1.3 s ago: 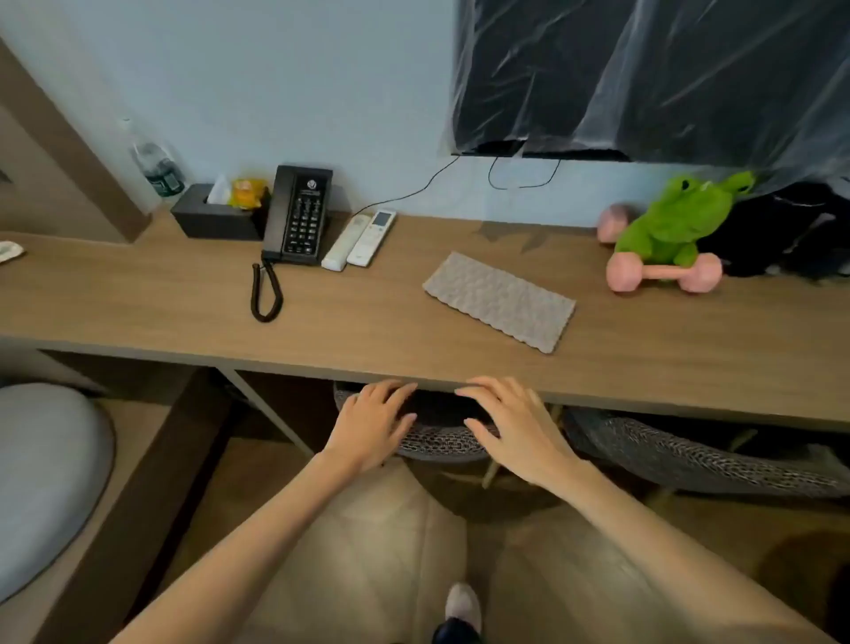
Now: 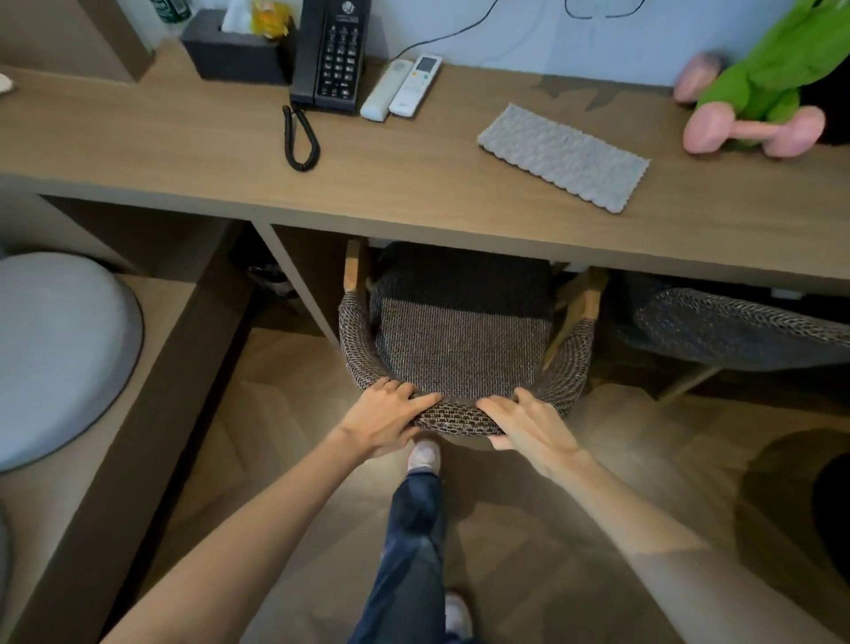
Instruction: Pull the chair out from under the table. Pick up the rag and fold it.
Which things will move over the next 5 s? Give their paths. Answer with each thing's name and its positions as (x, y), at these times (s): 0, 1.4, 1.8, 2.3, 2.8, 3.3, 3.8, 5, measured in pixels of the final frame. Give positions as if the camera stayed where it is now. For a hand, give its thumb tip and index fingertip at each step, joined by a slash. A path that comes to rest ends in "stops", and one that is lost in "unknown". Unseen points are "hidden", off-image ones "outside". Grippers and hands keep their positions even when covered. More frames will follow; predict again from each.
woven brown chair with wooden arms: (462, 345) (337, 496) (313, 471) (313, 471) (313, 471) (313, 471) (313, 471) (306, 499)
gray rag: (563, 157) (563, 157) (563, 157) (563, 157) (563, 157) (554, 163) (534, 158) (419, 522)
left hand: (422, 423)/(438, 387) outside outside (692, 377)/(691, 308) (585, 151)/(581, 126) (554, 161)/(528, 153) (520, 142)/(504, 126) (445, 560)/(423, 617)
right hand: (491, 431)/(481, 398) outside outside outside/(843, 367) (700, 160)/(681, 145) (595, 134)/(585, 127) (547, 119)/(545, 118) (472, 507)/(430, 523)

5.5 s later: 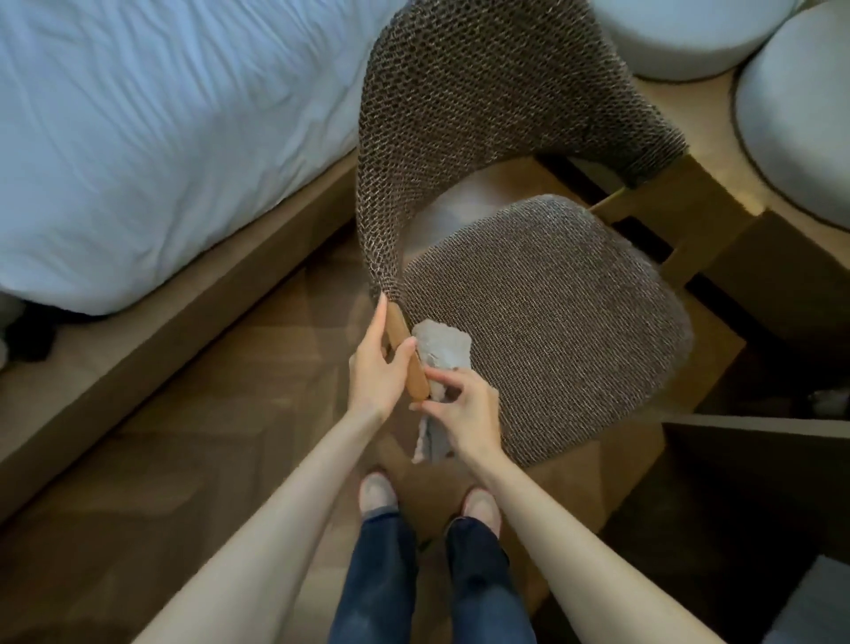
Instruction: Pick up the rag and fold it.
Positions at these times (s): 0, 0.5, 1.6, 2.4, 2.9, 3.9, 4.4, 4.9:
woven brown chair with wooden arms: (538, 299) (485, 274) stops
gray rag: (442, 372) (402, 291) (471, 336) (507, 322) (501, 250) (468, 328) (476, 282) (468, 280)
left hand: (411, 339)/(381, 291) (334, 273)/(344, 238) (436, 275)/(434, 249) (454, 282)/(455, 279) (461, 250)/(472, 238) (424, 310)/(426, 305) (415, 256)/(406, 241) (413, 272)/(394, 250)
right hand: (411, 407)/(423, 367) (435, 278)/(411, 253) (464, 286)/(476, 283) (545, 267)/(538, 278) (592, 234)/(578, 227) (564, 346)/(576, 322) (529, 271)/(550, 241) (524, 268)/(541, 268)

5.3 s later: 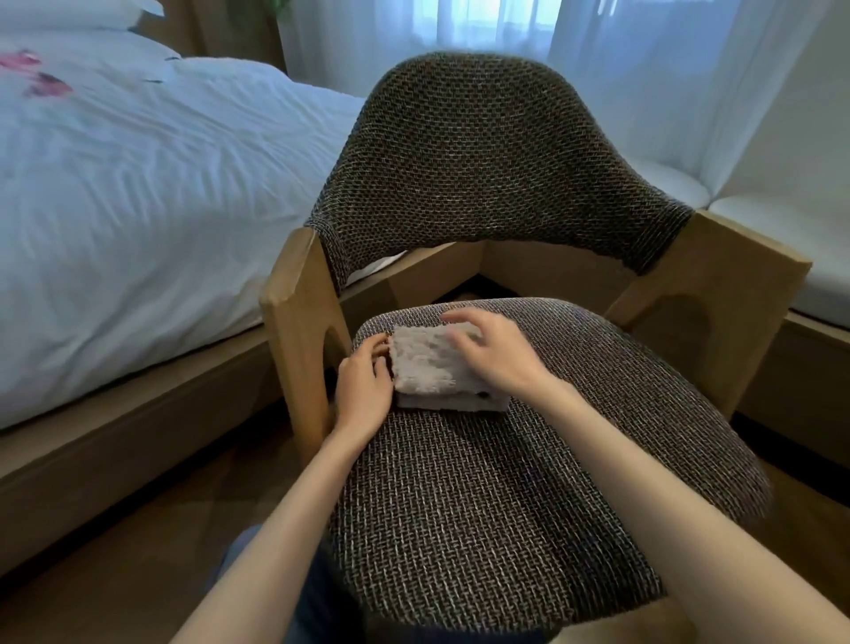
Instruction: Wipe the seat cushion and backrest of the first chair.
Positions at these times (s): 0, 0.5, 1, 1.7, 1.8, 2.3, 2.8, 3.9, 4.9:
gray rag: (445, 368) (430, 366) (419, 306) (503, 294) (492, 293) (491, 289) (480, 306) (615, 319) (640, 375)
left hand: (379, 357)/(383, 332) (388, 348)/(386, 322) (396, 346)/(379, 329) (419, 341)/(412, 320) (419, 341)/(411, 319) (419, 341)/(412, 321) (440, 345)/(430, 323) (460, 356)/(455, 333) (498, 403)/(492, 373)
right hand: (443, 328)/(440, 314) (432, 367)/(435, 357) (387, 324)/(389, 308) (485, 305)/(501, 295) (482, 299)/(487, 301) (480, 299)/(483, 292) (472, 319)/(475, 310) (606, 329)/(606, 324) (618, 386)/(627, 380)

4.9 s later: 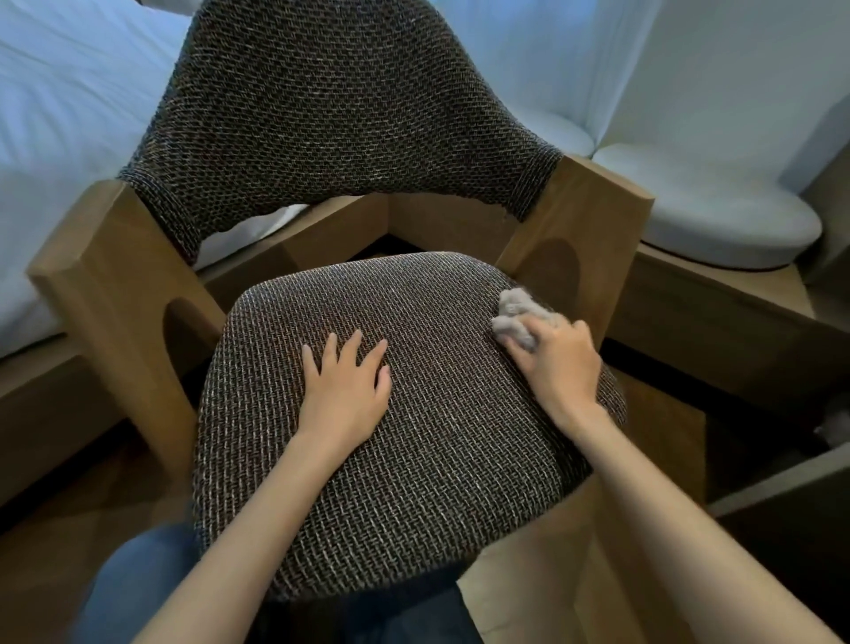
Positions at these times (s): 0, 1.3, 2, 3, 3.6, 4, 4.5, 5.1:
gray rag: (519, 319) (489, 422) (430, 241) (474, 342) (395, 249) (459, 355) (438, 383) (356, 250)
left hand: (386, 363)/(382, 333) (404, 392)/(398, 355) (413, 354)/(412, 326) (404, 353)/(399, 324) (397, 346)/(399, 322) (396, 349)/(396, 325) (372, 355)/(369, 330) (351, 339)/(348, 317)
right hand: (499, 332)/(509, 325) (476, 451)/(483, 436) (422, 246)/(430, 248) (462, 360)/(471, 356) (384, 257)/(390, 252) (460, 373)/(463, 368) (432, 409)/(445, 396) (342, 257)/(350, 248)

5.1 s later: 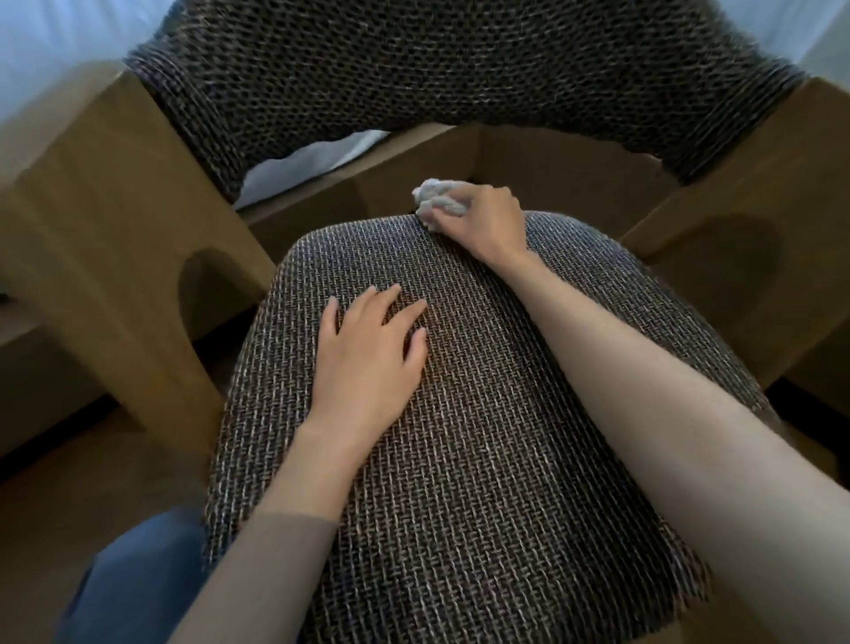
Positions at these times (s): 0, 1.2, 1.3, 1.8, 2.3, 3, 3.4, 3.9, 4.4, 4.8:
gray rag: (441, 200) (713, 426) (681, 455) (492, 494) (427, 317) (389, 276) (430, 531) (402, 226) (361, 288) (362, 542)
left hand: (422, 325)/(421, 291) (389, 407)/(391, 360) (378, 415)/(378, 368) (316, 462)/(336, 417) (343, 352)/(347, 316) (342, 309)/(345, 279) (342, 317)/(344, 288) (326, 325)/(326, 293) (315, 323)/(320, 293) (290, 435)/(318, 399)
right hand: (422, 208)/(433, 197) (691, 439)/(703, 425) (657, 466)/(666, 454) (470, 521)/(491, 504) (405, 336)/(424, 319) (377, 290)/(386, 286) (425, 580)/(433, 545) (385, 234)/(398, 222) (348, 302)/(349, 292) (345, 594)/(364, 549)

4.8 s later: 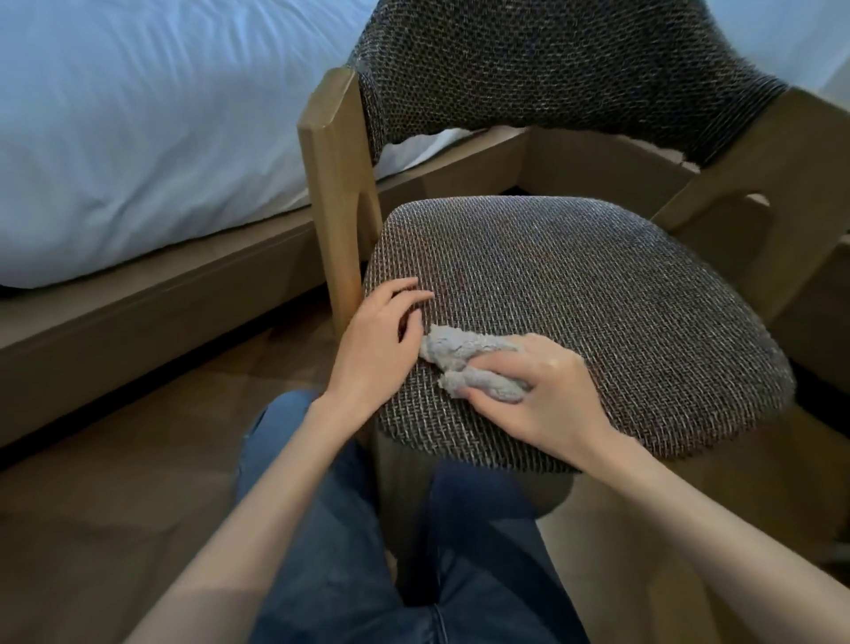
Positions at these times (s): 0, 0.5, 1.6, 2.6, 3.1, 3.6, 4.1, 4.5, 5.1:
gray rag: (470, 361) (393, 300) (402, 247) (451, 178) (404, 294) (394, 261) (475, 186) (455, 313) (464, 310)
left hand: (414, 310)/(431, 291) (335, 298)/(318, 258) (342, 242)/(320, 206) (338, 245)/(318, 224) (338, 244)/(314, 221) (338, 244)/(317, 221) (340, 247)/(317, 226) (338, 245)/(317, 227) (335, 244)/(325, 230)
right hand: (461, 386)/(469, 371) (379, 319)/(387, 305) (389, 257)/(397, 252) (437, 181)/(447, 175) (397, 310)/(403, 300) (389, 273)/(386, 269) (463, 191)/(472, 182) (451, 333)/(451, 321) (454, 322)/(458, 316)

